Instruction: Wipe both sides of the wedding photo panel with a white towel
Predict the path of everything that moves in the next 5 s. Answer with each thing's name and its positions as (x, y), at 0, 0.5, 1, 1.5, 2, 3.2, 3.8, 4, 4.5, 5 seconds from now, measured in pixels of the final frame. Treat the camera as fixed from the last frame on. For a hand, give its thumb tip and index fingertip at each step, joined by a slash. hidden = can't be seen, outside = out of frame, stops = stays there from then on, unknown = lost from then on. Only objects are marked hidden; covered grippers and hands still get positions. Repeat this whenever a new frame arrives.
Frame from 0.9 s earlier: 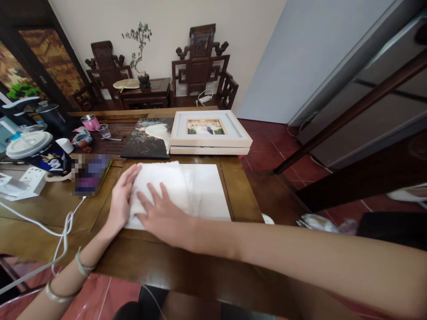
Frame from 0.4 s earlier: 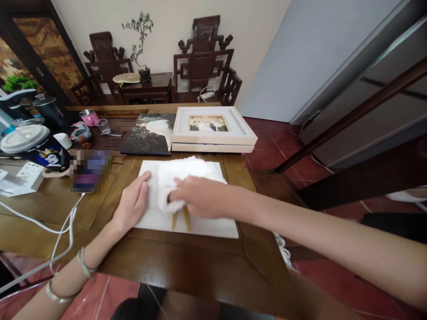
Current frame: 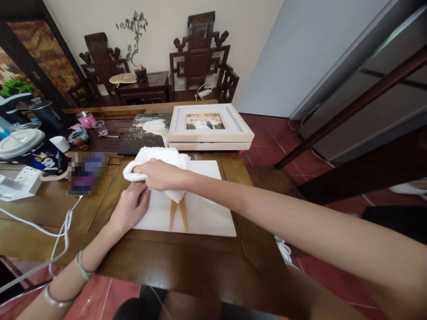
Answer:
white towel: (159, 170) (213, 175) (211, 197) (215, 193) (210, 181) (212, 171) (220, 209) (213, 179) (187, 233) (186, 172)
left hand: (150, 190)/(155, 188) (149, 192)/(152, 181) (154, 194)/(154, 175) stops
right hand: (150, 179)/(140, 182) (219, 195)/(194, 191) (236, 218)/(207, 226) (229, 220)/(198, 217) (223, 200)/(199, 202) (217, 184)/(197, 183) (242, 231)/(216, 237) (207, 186)/(191, 186) (183, 287)/(157, 270) (179, 191)/(160, 182)

